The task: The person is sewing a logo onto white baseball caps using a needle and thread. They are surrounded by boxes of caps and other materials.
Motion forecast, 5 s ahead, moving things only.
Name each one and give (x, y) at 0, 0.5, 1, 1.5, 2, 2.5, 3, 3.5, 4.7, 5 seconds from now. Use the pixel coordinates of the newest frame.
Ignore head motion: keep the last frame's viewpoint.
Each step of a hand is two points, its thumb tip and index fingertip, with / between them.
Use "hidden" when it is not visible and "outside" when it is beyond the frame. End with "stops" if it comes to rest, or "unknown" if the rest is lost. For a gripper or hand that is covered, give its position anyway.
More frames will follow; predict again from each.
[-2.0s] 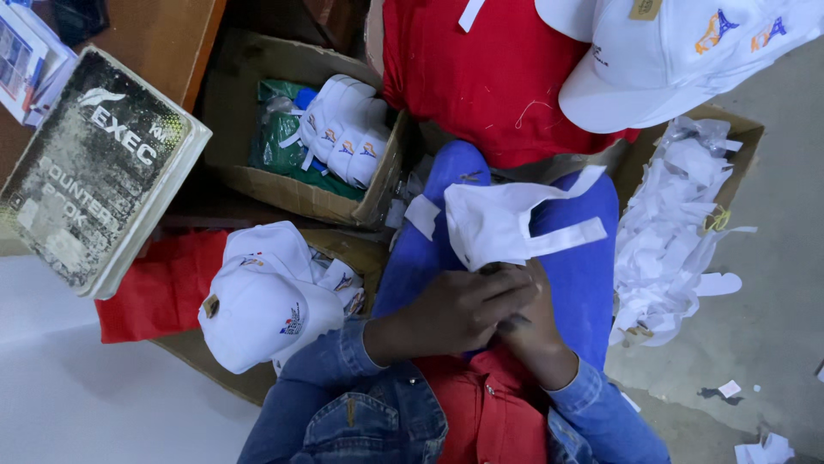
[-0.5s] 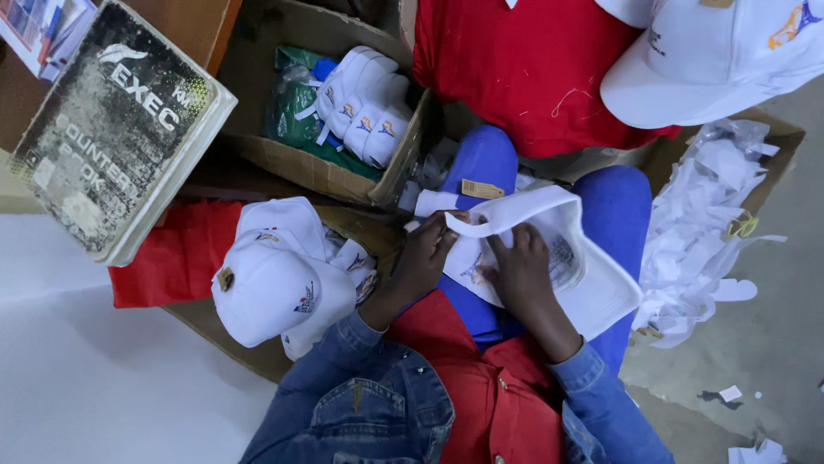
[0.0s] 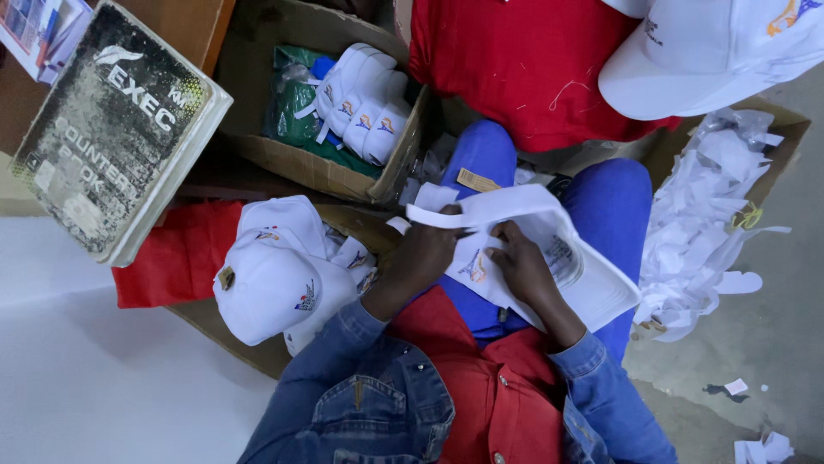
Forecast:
white baseball cap with logo: (547, 251) (547, 253) (547, 254) (543, 247) (548, 247) (547, 252) (546, 248) (547, 235) stops
small thread snips: hidden (461, 242) (472, 236) (478, 235) (483, 234) (477, 239) (484, 237) hidden hidden hidden
left hand: (455, 236)/(463, 207) (486, 248)/(481, 227) (491, 235)/(490, 224) (452, 332)/(444, 328) (487, 246)/(492, 231) (487, 249)/(490, 240) (493, 244)/(494, 240) (486, 235)/(479, 239) (539, 286)/(541, 267) (551, 300)/(532, 275)
right hand: (488, 250)/(492, 236) (482, 243)/(480, 242) (491, 234)/(483, 237) (516, 226)/(504, 231) (499, 234)/(496, 235) (486, 246)/(487, 241) (503, 228)/(497, 228) (514, 252)/(552, 230) (540, 278)/(539, 266) (545, 289)/(543, 274)

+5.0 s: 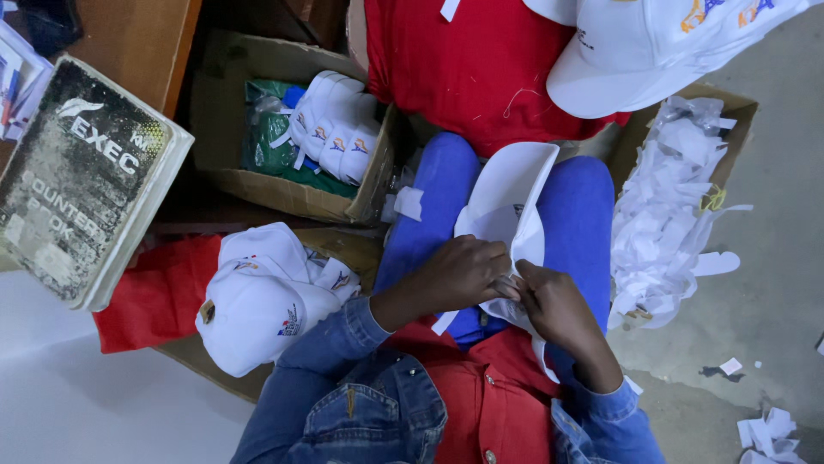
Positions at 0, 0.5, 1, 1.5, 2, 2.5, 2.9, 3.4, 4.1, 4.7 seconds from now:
white baseball cap with logo: (509, 232) (512, 246) (504, 252) (505, 258) (505, 257) (494, 272) (493, 273) (501, 270) (503, 282) (506, 263)
left hand: (517, 299)/(498, 277) (483, 320)/(477, 326) (476, 292)/(485, 289) (510, 292)/(500, 299) (511, 328)/(494, 310) (491, 362)/(471, 352) (474, 322)/(455, 330) (478, 261)/(469, 238) (515, 253)/(502, 253) (505, 249)/(523, 236)
right hand: (517, 289)/(513, 274) (556, 258)/(538, 254) (542, 268)/(533, 273) (506, 300)/(509, 299) (498, 293)/(509, 303) (493, 350)/(515, 360) (503, 345)/(516, 350) (535, 295)/(521, 279) (586, 258)/(610, 239) (543, 261)/(569, 231)

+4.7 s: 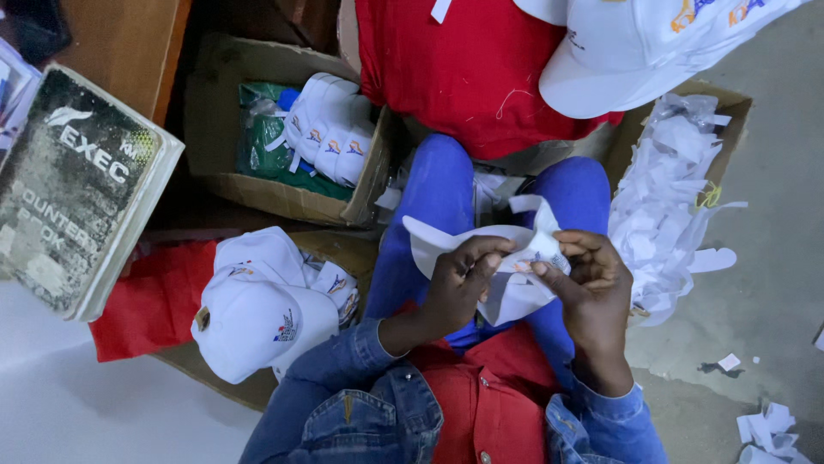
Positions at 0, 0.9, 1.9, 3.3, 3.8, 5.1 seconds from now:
white baseball cap with logo: (496, 268) (484, 270) (472, 288) (517, 237) (527, 223) (487, 239)
small thread snips: hidden hidden hidden (391, 201) (467, 242) hidden
left hand: (494, 254)/(512, 241) (511, 262)/(523, 263) (505, 256)/(500, 262) (423, 200)/(423, 196) (485, 252)/(490, 207) (472, 266)/(477, 269)
right hand: (532, 266)/(557, 235) (513, 269)/(537, 244) (509, 271)/(506, 268) (563, 257)/(559, 252) (534, 270)/(557, 253) (601, 211)/(664, 182)

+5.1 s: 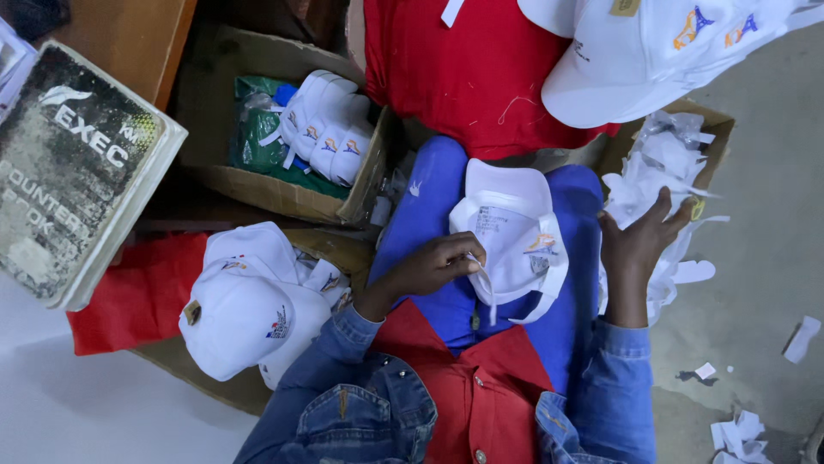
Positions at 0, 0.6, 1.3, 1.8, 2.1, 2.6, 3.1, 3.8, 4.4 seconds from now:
white baseball cap with logo: (509, 235) (499, 207) (418, 253) (181, 301) (206, 297) (155, 303) (179, 265) stops
stack of white caps: (627, 54) (627, 54) (627, 54) (627, 54) (627, 54) (627, 54) (636, 46) (619, 41) (577, 101)
left hand: (479, 264)/(482, 267) (506, 236)/(513, 210) (346, 265)/(368, 245) (139, 310)/(142, 309) (241, 299)/(225, 298) (192, 281)/(191, 279) (457, 274)/(467, 261) (454, 265)/(457, 256) (449, 233)/(458, 223)
right hand: (602, 215)/(664, 190) (519, 238)/(508, 233) (520, 221)/(514, 205) (479, 240)/(467, 229) (488, 243)/(477, 233) (526, 207)/(521, 195) (658, 43)/(699, 41) (641, 43)/(663, 59) (630, 94)/(652, 138)

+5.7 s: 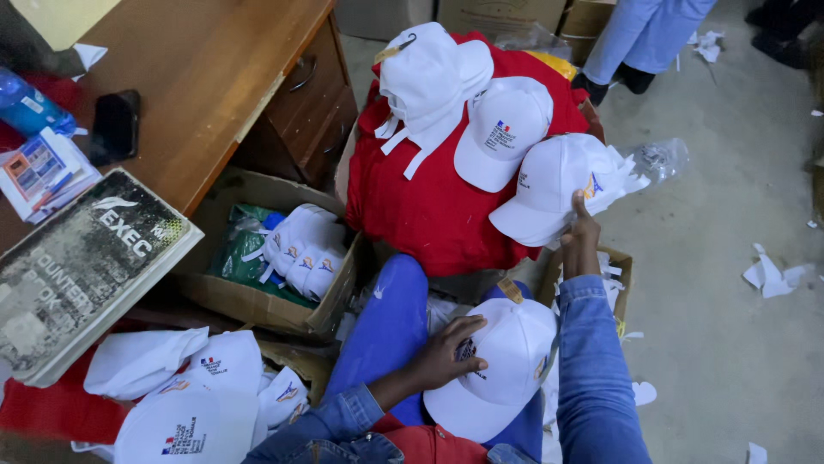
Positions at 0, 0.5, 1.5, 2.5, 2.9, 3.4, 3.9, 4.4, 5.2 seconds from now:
small thread snips: hidden hidden hidden hidden hidden hidden hidden (468, 264) (451, 354)
stack of white caps: (496, 365) (451, 405) (484, 356) (470, 341) (470, 345) (464, 352) (480, 359) (474, 358) hidden
stack of white caps: (560, 187) (546, 338) (496, 289) (485, 271) (486, 274) hidden hidden hidden hidden
stack of white caps: (425, 80) (425, 80) (425, 80) (427, 81) (406, 64) (490, 278) (492, 269) (485, 267) (480, 268)
left hand: (486, 364)/(486, 321) (467, 340)/(470, 329) (468, 292)/(469, 294) (449, 140)/(435, 89) (382, 91)/(376, 77) (440, 257)/(452, 244) (427, 237)/(424, 216) (501, 277)/(475, 232) (404, 356)/(400, 321)
right hand: (577, 189)/(576, 199) (599, 326)/(581, 313) (541, 274)/(542, 291) (474, 299)/(524, 271) (474, 300)/(523, 272) (492, 314)/(512, 300) (559, 325)/(586, 308) (501, 317)/(542, 305) (463, 385)/(464, 363)

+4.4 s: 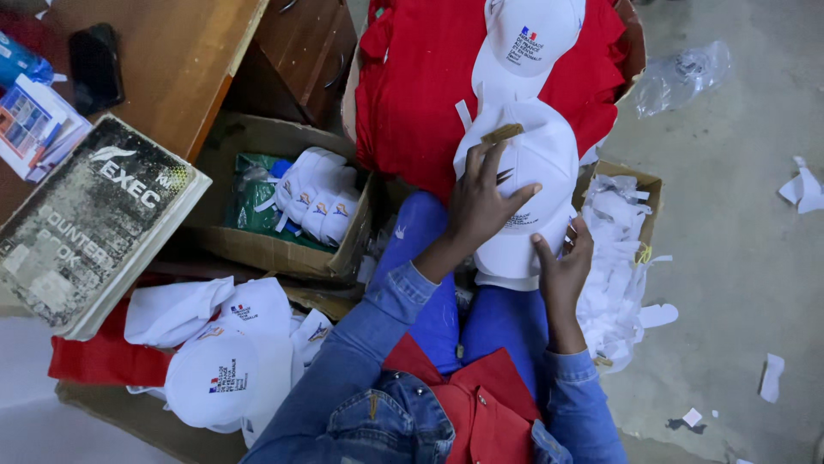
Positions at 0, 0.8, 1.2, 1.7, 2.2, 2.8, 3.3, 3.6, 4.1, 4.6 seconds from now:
small thread snips: (500, 177) (488, 270) (480, 329) (474, 335) (473, 337) (480, 342) (477, 335) (476, 334) (473, 322) (475, 324)
white baseball cap with logo: hidden (499, 279) (483, 292) (481, 301) (478, 303) (479, 304) stops
left hand: (537, 188)/(507, 141) (436, 279)/(428, 244) (472, 339)/(481, 299) (472, 345)/(482, 323) (471, 345)/(479, 326) (477, 350)/(483, 332) (473, 342)/(479, 332) (472, 340)/(478, 329) (475, 332)/(484, 312) (469, 337)/(480, 326)
right hand: (534, 234)/(577, 219) (501, 301)/(501, 280) (522, 320)/(515, 350) (499, 311)/(491, 314) (502, 313)/(496, 325) (503, 319)/(500, 337) (509, 321)/(506, 339) (507, 321)/(504, 336) (499, 325)/(494, 335) (500, 320)/(499, 332)

